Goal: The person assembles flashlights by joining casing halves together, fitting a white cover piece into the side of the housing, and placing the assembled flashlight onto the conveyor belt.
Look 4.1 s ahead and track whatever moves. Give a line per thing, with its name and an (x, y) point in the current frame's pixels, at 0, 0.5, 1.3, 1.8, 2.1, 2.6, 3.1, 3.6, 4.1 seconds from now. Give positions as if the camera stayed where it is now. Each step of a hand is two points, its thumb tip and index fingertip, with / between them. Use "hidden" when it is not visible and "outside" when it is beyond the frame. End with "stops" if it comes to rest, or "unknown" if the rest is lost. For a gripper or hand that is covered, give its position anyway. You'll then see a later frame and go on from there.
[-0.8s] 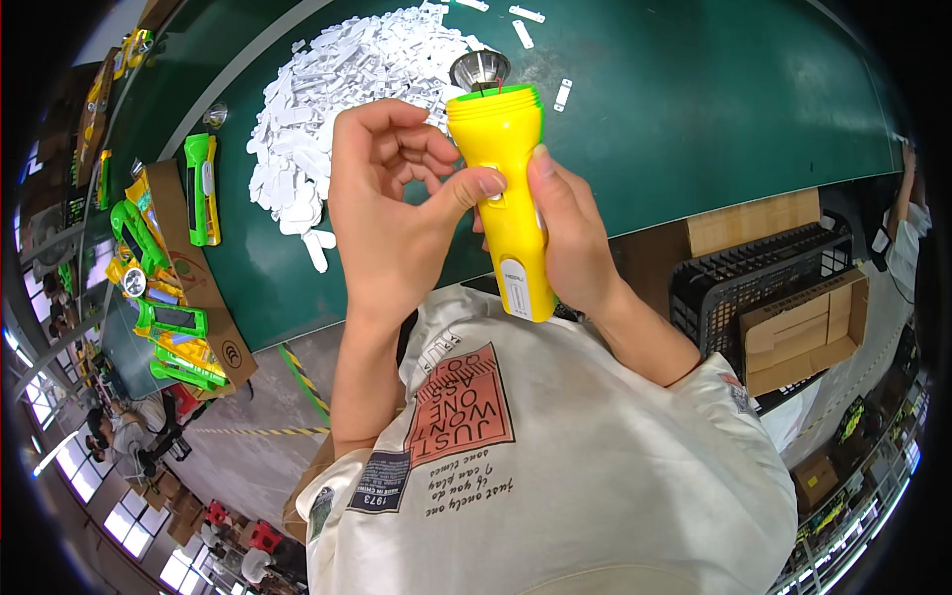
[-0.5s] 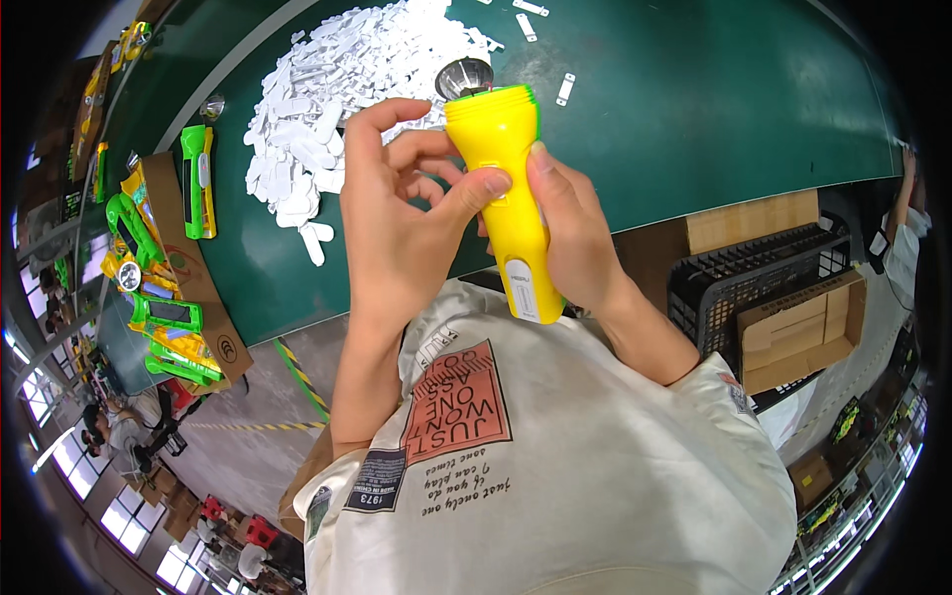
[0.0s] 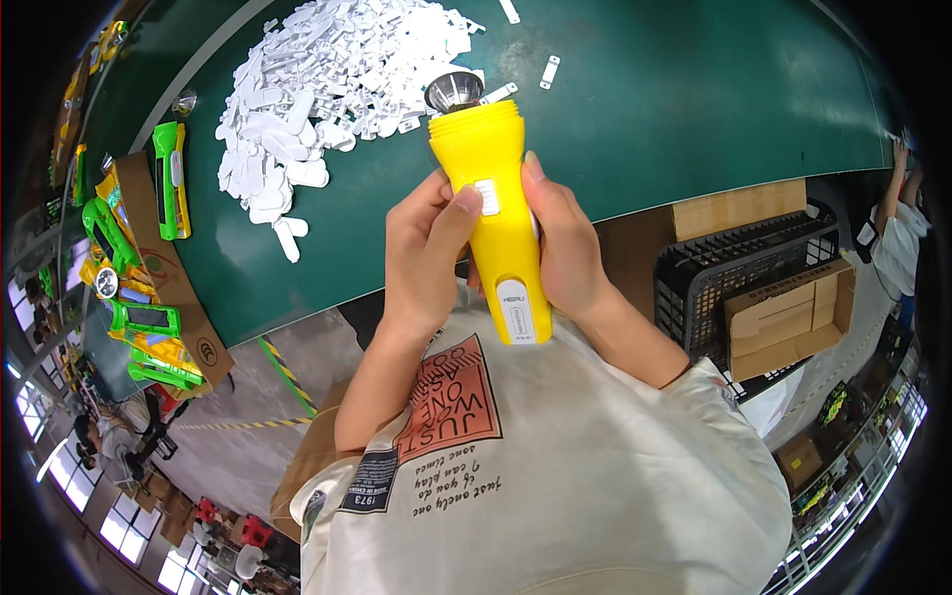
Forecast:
yellow and green flashlight: (492, 213) (475, 219) (475, 216) (456, 216) (445, 189) (338, 55) hidden hidden hidden
left hand: (467, 186)/(483, 180) (466, 198)/(470, 170) (466, 197)/(466, 162) (463, 203)/(460, 160) (424, 189)/(423, 144) (341, 85)/(340, 54) (312, 243)/(308, 225) (190, 220)/(176, 221) (186, 151)/(170, 168)
right hand: (530, 156)/(465, 200) (514, 173)/(457, 203) (519, 168)/(457, 206) (503, 173)/(446, 211) (469, 176)/(446, 188) (398, 117)/(396, 70) unknown

